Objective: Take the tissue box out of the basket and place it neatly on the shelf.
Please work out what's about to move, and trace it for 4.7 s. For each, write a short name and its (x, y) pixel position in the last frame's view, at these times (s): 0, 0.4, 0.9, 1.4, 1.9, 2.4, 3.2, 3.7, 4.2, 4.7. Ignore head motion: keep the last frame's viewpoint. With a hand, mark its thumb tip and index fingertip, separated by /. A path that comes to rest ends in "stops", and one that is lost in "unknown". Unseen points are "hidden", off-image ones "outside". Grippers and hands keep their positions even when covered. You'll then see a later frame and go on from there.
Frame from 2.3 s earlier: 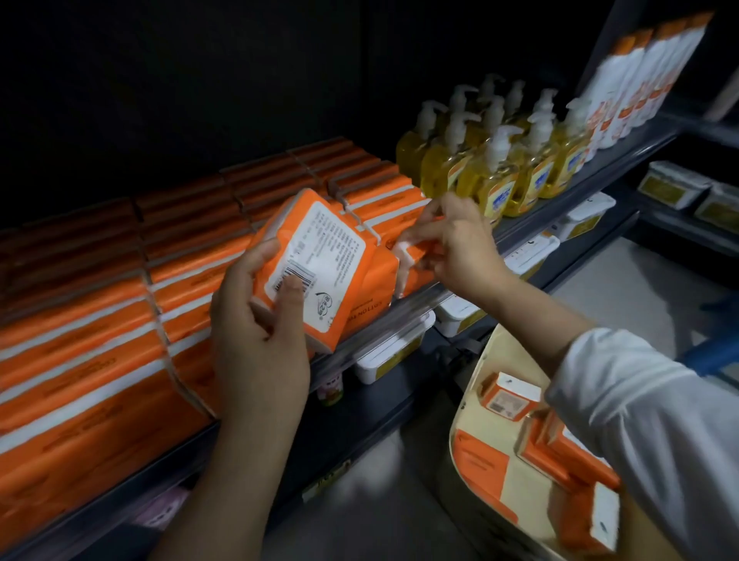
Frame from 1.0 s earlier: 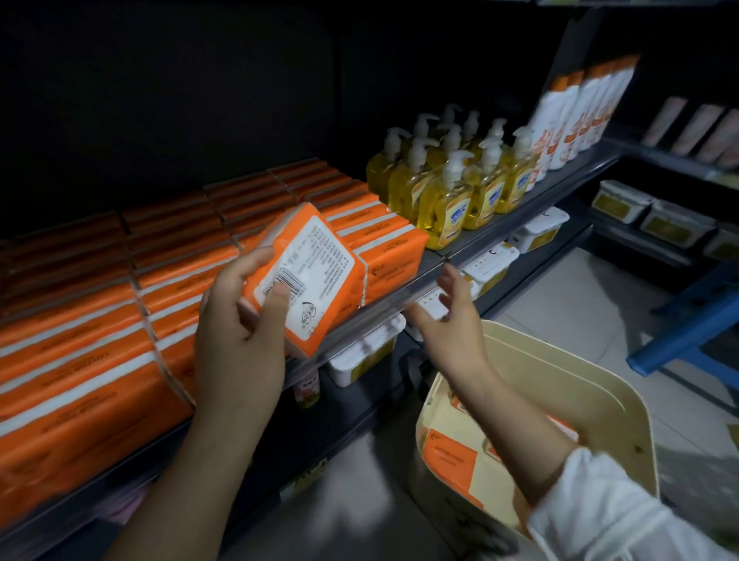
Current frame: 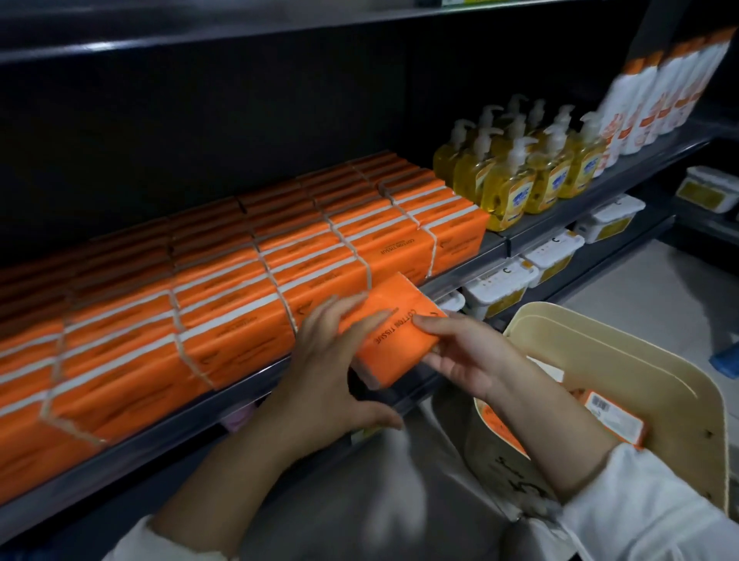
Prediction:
orange tissue pack: (390, 330) (373, 337) (360, 366) (282, 301) outside outside outside hidden hidden hidden
left hand: (401, 415)/(399, 314) (361, 332)/(334, 291) (362, 358)/(346, 311) (307, 323)/(258, 287) outside outside (101, 344)/(100, 329) (369, 366)/(367, 356) (465, 380)/(459, 370) (501, 388)/(496, 374)
right hand: (409, 322)/(402, 311) (402, 333)/(394, 294) (373, 349)/(377, 312) (340, 321)/(336, 294) (126, 314)/(131, 292) outside (114, 293)/(112, 277) (441, 333)/(435, 319) (589, 408)/(572, 386) (598, 486)/(591, 437)

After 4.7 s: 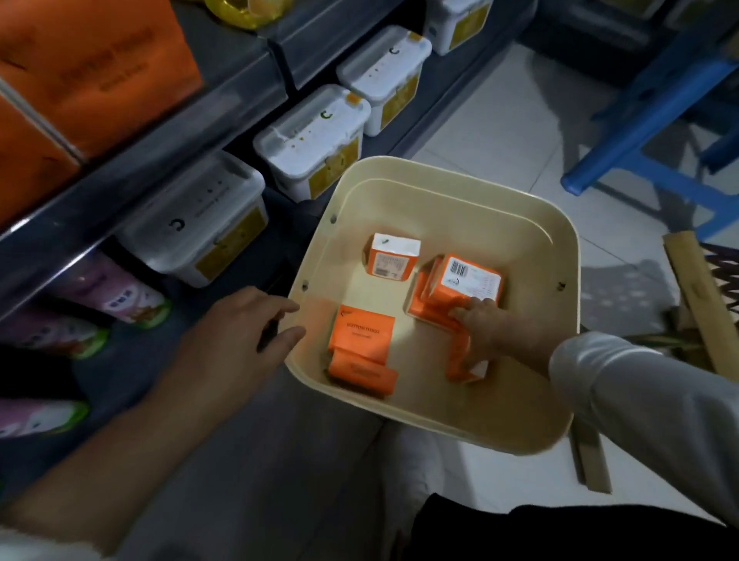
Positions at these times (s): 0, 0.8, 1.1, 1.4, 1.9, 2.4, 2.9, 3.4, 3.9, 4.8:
orange tissue pack: (468, 356) (367, 261) (315, 255) (255, 237) (174, 277) (215, 298) (108, 343) hidden hidden hidden
orange tissue pack: (363, 374) (363, 374) (363, 374) (363, 374) (354, 370) (360, 358) (357, 213) outside hidden hidden
left hand: (304, 325)/(302, 300) (337, 278)/(333, 277) (302, 233)/(274, 235) (233, 219)/(202, 206) (157, 245)/(142, 222) (189, 260)/(167, 224) (134, 281)/(166, 253) unknown
right hand: (456, 370)/(450, 312) (383, 299)/(396, 229) (338, 343)/(362, 211) (374, 314)/(393, 249) (359, 385)/(356, 323) (376, 369)/(377, 348) (389, 241)/(381, 228) (175, 301)/(57, 209) outside unknown

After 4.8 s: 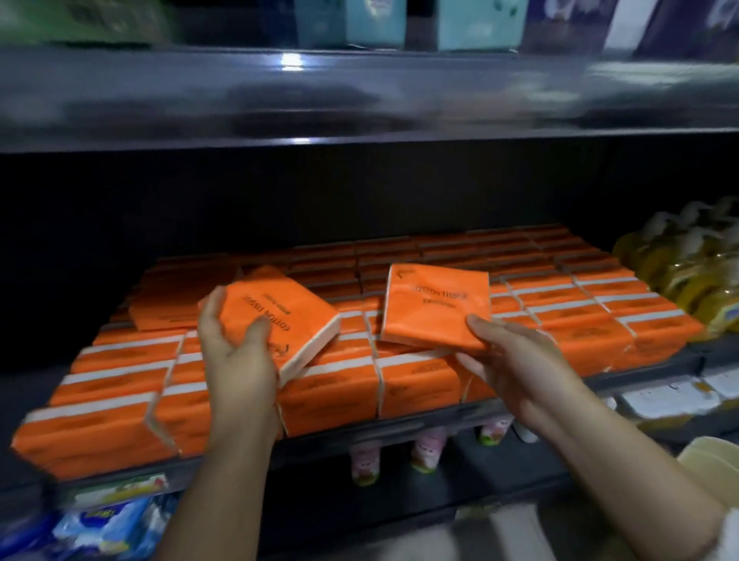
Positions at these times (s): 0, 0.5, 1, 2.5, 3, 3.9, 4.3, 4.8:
orange tissue pack: (275, 322) (187, 326) (203, 319) (345, 305) (375, 267) (372, 276) (372, 276) hidden
orange tissue pack: (436, 307) (314, 281) (296, 276) (294, 282) (294, 282) (294, 282) (294, 282) hidden
left hand: (260, 310)/(224, 275) (169, 312)/(120, 289) (194, 305)/(151, 276) (342, 300)/(294, 274) (243, 327)/(220, 293) (294, 310)/(288, 283) (588, 465)/(573, 461) (712, 548)/(699, 517)
right hand: (465, 317)/(463, 318) (327, 279)/(341, 282) (307, 269)/(322, 280) (360, 329)/(367, 304) (395, 257)/(390, 256) (422, 285)/(429, 269) (642, 444)/(636, 410) outside

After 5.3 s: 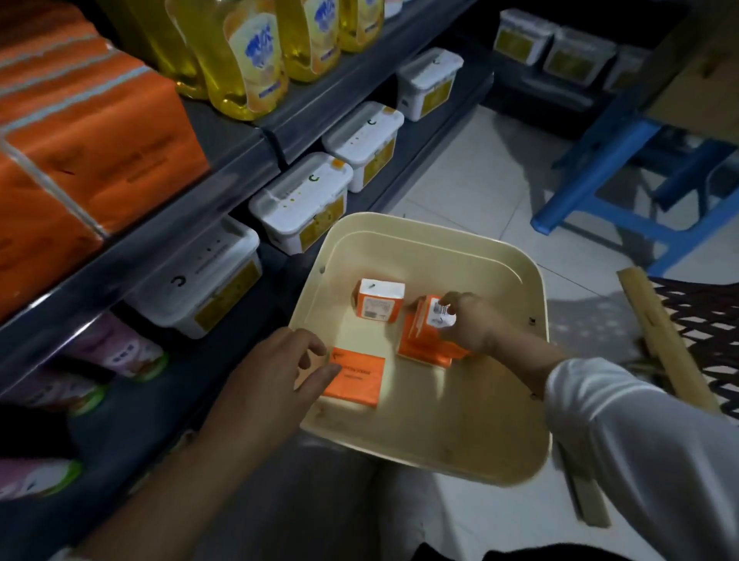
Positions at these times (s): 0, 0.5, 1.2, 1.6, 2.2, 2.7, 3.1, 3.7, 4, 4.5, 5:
orange tissue pack: (441, 320) (451, 320) (369, 305) (291, 277) (259, 279) (247, 275) (165, 328) hidden hidden hidden hidden
orange tissue pack: (353, 377) (353, 377) (353, 377) (353, 377) (348, 393) (358, 351) (354, 321) (153, 232) outside hidden outside
left hand: (339, 362)/(330, 353) (327, 350)/(325, 332) (353, 331)/(319, 274) (304, 283)/(281, 258) (272, 290)/(254, 267) (263, 280)/(243, 261) (176, 355)/(158, 300) unknown
right hand: (436, 326)/(439, 297) (430, 339)/(437, 303) (390, 294)/(376, 286) (357, 295)/(353, 291) (376, 395)/(374, 367) (371, 363)/(380, 342) (369, 324)/(385, 295) (235, 191)/(213, 176) outside outside outside

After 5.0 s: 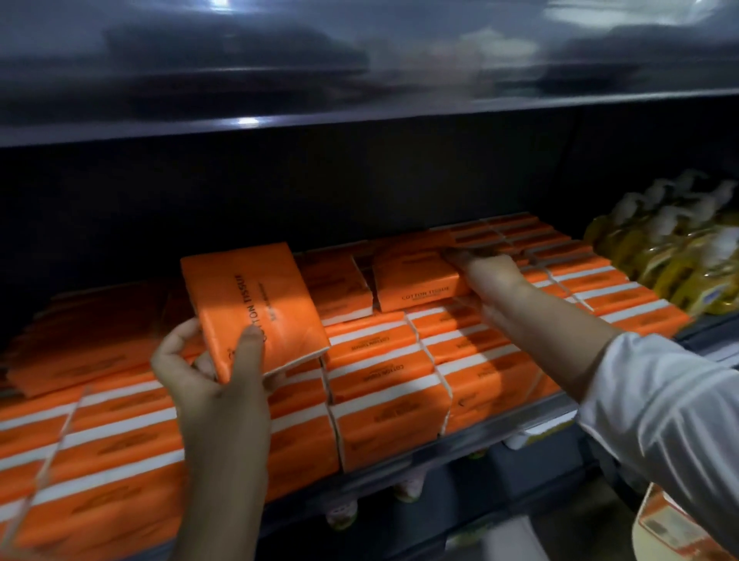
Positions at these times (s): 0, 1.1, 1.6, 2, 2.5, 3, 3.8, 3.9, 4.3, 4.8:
orange tissue pack: (254, 310) (428, 307) (508, 247) (480, 255) stops
orange tissue pack: (419, 274) (399, 273) stops
left hand: (255, 321)/(207, 313) (421, 333)/(393, 290) (474, 404)/(445, 352) (456, 409)/(439, 362) (550, 414)/(520, 387) outside (677, 538)/(660, 506) (683, 538)/(667, 507) (688, 536)/(671, 507) (730, 537)/(709, 475)
right hand: (438, 250)/(443, 256) (460, 313)/(460, 280) (520, 252)/(541, 239) (491, 257)/(504, 260) (664, 322)/(671, 290) outside outside outside outside outside

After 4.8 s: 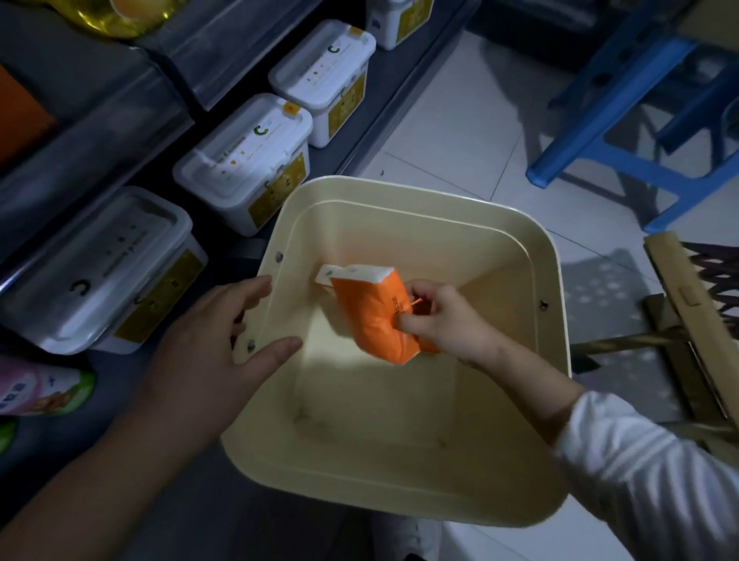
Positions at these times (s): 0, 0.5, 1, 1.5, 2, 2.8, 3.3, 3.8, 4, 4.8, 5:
orange tissue pack: (375, 312) (243, 310) (237, 306) (248, 310) (213, 333) hidden hidden hidden hidden hidden hidden
orange tissue pack: (425, 330) (425, 330) (410, 323) (389, 349) (345, 353) hidden hidden hidden hidden hidden hidden
left hand: (302, 342)/(278, 269) (269, 295)/(223, 255) (238, 307)/(208, 259) (251, 306)/(215, 264) (203, 312)/(145, 257) unknown
right hand: (392, 325)/(390, 312) (346, 324)/(343, 306) (408, 352)/(408, 314) (394, 384)/(407, 320) (350, 384)/(345, 328) outside unknown

